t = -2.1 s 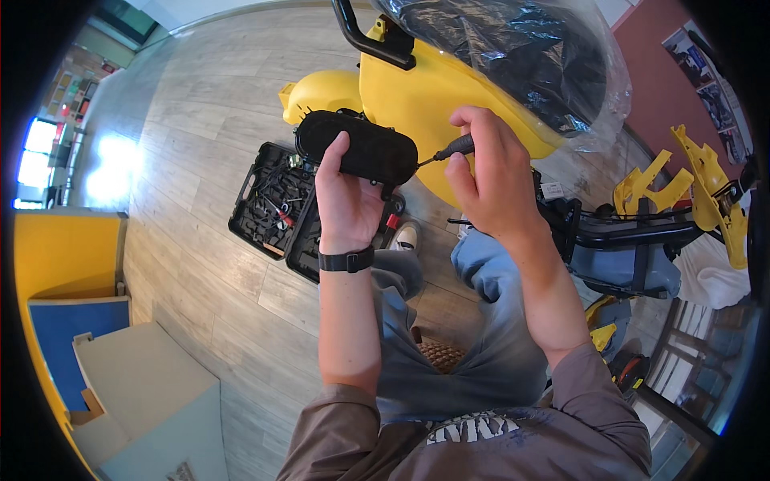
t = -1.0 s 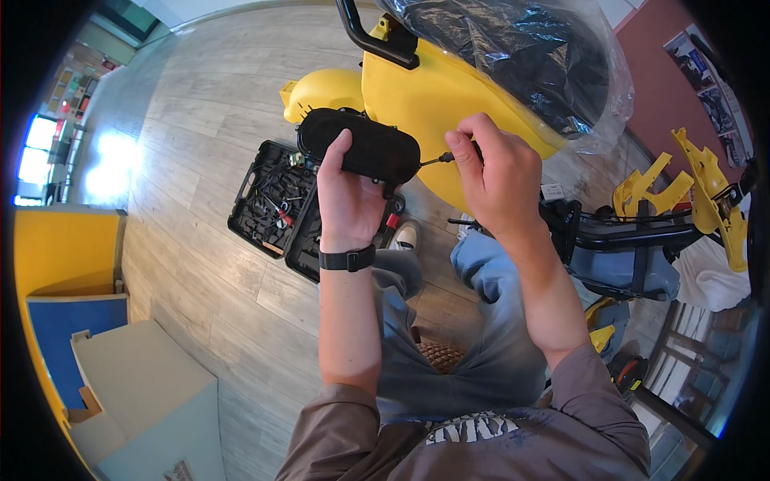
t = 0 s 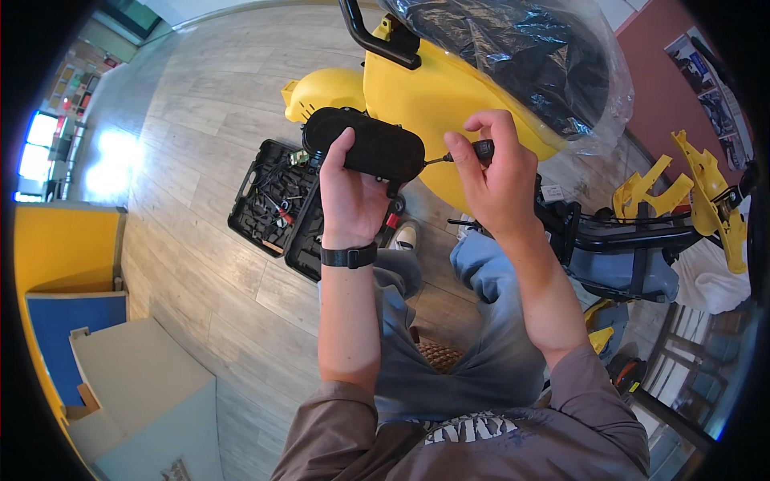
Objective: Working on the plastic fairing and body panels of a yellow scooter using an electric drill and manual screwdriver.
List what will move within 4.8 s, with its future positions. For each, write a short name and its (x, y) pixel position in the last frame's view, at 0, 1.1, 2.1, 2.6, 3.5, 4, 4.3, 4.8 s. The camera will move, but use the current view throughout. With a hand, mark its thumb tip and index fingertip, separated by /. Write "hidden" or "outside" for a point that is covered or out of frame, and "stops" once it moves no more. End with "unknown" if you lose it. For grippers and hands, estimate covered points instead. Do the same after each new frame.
black-handled screwdriver: (466, 153) (483, 140) (451, 158) (452, 158) (452, 157) (450, 160) (451, 159) (488, 142)
right hand: (453, 140)/(470, 127) (465, 130)/(473, 131) (428, 159)/(433, 155) (427, 160)/(433, 155) (429, 161)/(433, 156) (426, 161)/(432, 156) (426, 163)/(432, 156) (466, 133)/(466, 126)

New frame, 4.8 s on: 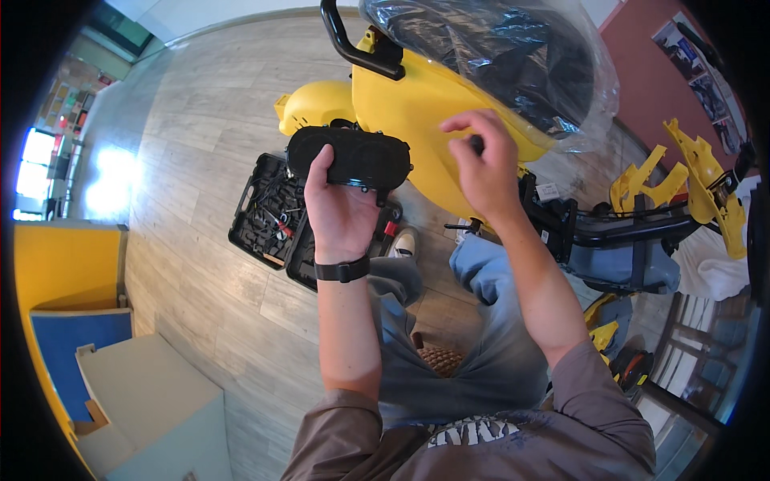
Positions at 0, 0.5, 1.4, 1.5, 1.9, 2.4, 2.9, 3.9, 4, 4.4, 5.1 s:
black oval scooter instrument panel: (349, 158) (348, 159) (352, 159) (351, 159) (348, 158) (348, 160) (347, 160) (348, 159) (348, 159) (351, 160) (373, 169)
black-handled screwdriver: (475, 147) (457, 159) (444, 160) (443, 154) (444, 153) (446, 152) (463, 170) (431, 164) (431, 164) (446, 158) (445, 162)
left hand: (323, 149)/(350, 129) (325, 149)/(350, 131) (336, 149)/(357, 135) (335, 148)/(356, 134) (331, 148)/(356, 136) (333, 150)/(363, 134) (330, 150)/(360, 133) (326, 147)/(351, 131) (326, 148)/(350, 131) (326, 151)/(355, 132) (355, 150)/(380, 142)
right hand: (453, 139)/(452, 132) (454, 133)/(466, 144) (437, 141)/(446, 132) (439, 144)/(448, 125) (437, 142)/(451, 130) (443, 145)/(457, 132) (452, 138)/(467, 138) (415, 168)/(421, 164) (415, 169)/(421, 164) (420, 161)/(423, 156) (420, 163)/(418, 156)

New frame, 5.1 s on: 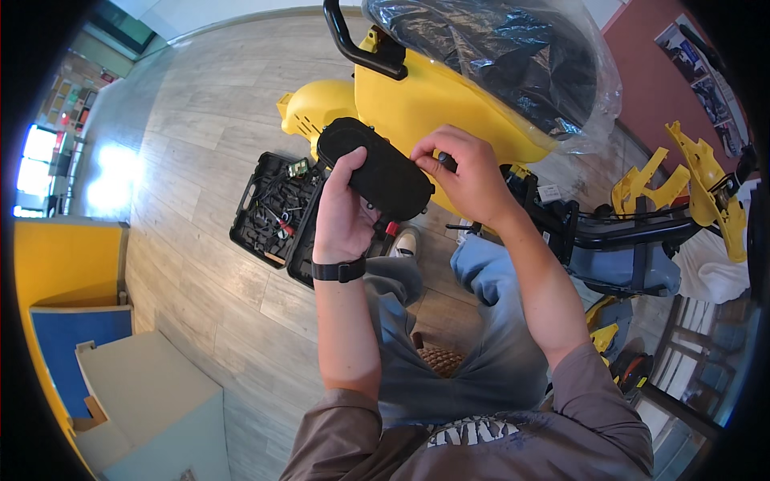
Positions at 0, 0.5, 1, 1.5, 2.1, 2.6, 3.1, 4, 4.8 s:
black-handled screwdriver: (448, 162) (479, 144) (446, 177) (444, 175) (439, 172) (426, 170) (428, 178) stops
left hand: (357, 150)/(382, 142) (362, 146)/(387, 138) (358, 145)/(377, 128) (375, 149)/(388, 126) (374, 148)/(389, 129) (367, 149)/(378, 131) (370, 150)/(385, 138) stops
right hand: (422, 163)/(421, 156) (450, 136)/(453, 136) (431, 151)/(458, 157) (430, 149)/(455, 156) (419, 158)/(441, 160) (420, 166)/(431, 144) (408, 178)/(415, 146) (420, 174)/(425, 149) (426, 177)/(424, 153)

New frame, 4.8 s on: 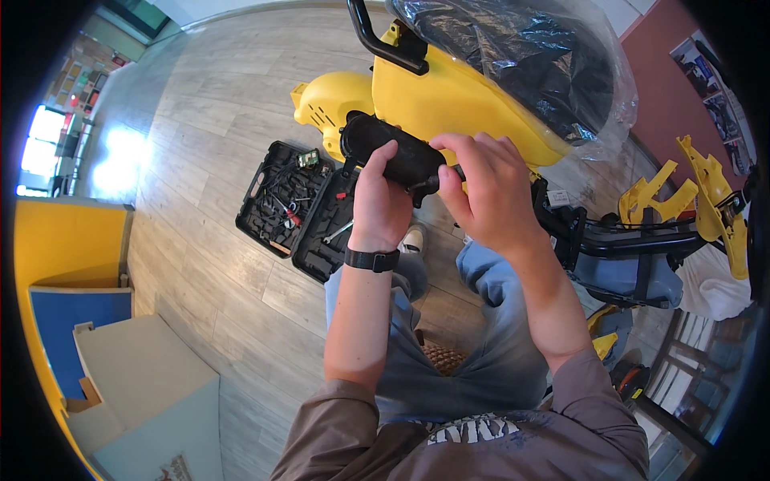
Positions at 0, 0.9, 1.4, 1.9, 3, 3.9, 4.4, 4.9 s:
black-handled screwdriver: (445, 178) (445, 172) (446, 170) (446, 171) (446, 177) (447, 172) (449, 173) (459, 161)
left hand: (391, 142)/(406, 131) (390, 142)/(406, 133) (390, 142)/(407, 132) (388, 142)/(406, 132) (385, 142)/(404, 132) (389, 142)/(409, 134) (392, 142)/(410, 133) (346, 145)/(405, 120)
right hand: (443, 172)/(443, 148) (445, 162)/(446, 146) (448, 164)/(451, 149) (437, 168)/(446, 149) (440, 176)/(441, 157) (437, 174)/(446, 155) (435, 170)/(442, 154) (459, 151)/(473, 144)

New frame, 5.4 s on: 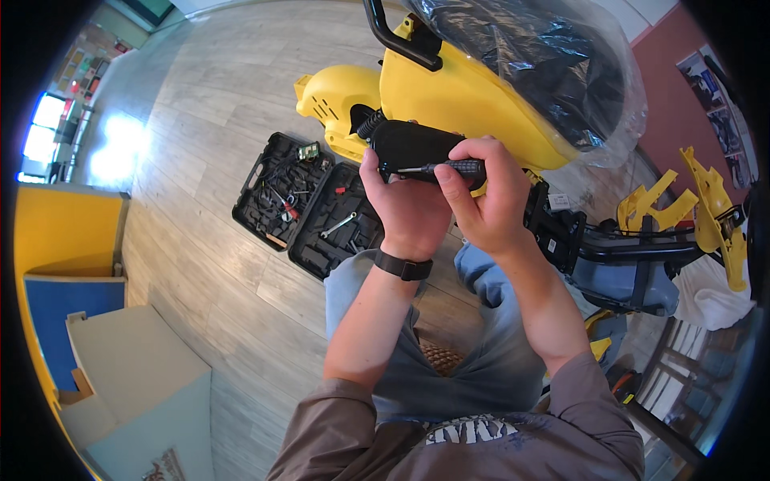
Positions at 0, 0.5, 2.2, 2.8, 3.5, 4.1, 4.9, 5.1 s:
black oval scooter instrument panel: (423, 153) (427, 154) (435, 160) stops
left hand: (369, 152)/(421, 125) (371, 155)/(415, 127) (387, 154)/(429, 134) (389, 151)/(430, 130) (390, 151)/(432, 132) stops
right hand: (436, 168)/(456, 155) (437, 173)/(458, 161) (441, 167)/(447, 146) (451, 155)/(457, 132) (449, 158)/(457, 135) (457, 166)/(454, 153) (455, 161)/(460, 148) (461, 177)/(457, 156)

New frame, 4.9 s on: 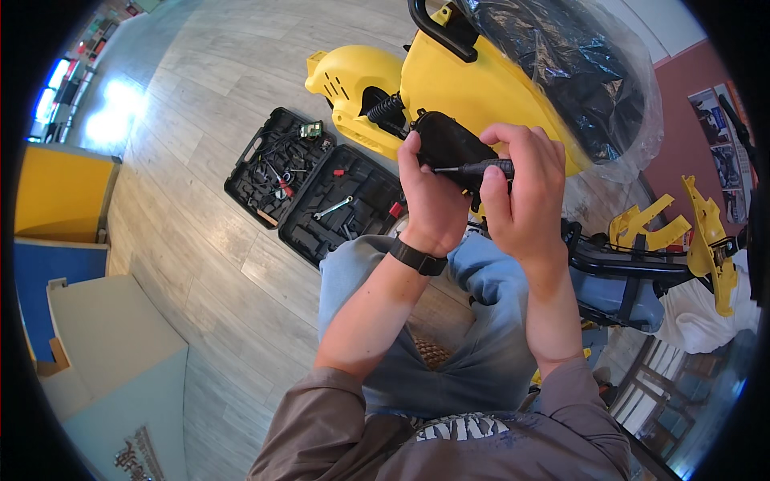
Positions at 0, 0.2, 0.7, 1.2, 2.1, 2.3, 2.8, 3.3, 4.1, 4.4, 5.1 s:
black oval scooter instrument panel: (457, 153) (457, 153) (459, 150) (452, 150) (455, 148) (451, 145) (465, 162) (462, 170) (462, 179) stops
black-handled screwdriver: (480, 170) (479, 170) (482, 171) (478, 166) (492, 166) (502, 162) (490, 144) (475, 151) (474, 148) (468, 146) (476, 149)
left hand: (412, 134)/(456, 125) (413, 136)/(457, 125) (415, 134)/(459, 126) (407, 133)/(452, 121) (402, 130)/(454, 115) (390, 132)/(446, 111) (406, 149)/(465, 134) (416, 154)/(463, 146) (425, 155)/(465, 145) (439, 155)/(475, 146) (441, 158)/(476, 148)
right hand: (486, 153)/(491, 141) (486, 170)/(485, 149) (486, 162)/(492, 144) (490, 169)/(491, 148) (504, 154)/(511, 149) (513, 157)/(524, 143) (490, 148)/(501, 142) (476, 147)/(487, 146) (469, 137)/(478, 137) (454, 137)/(462, 124) (461, 141)/(473, 134)

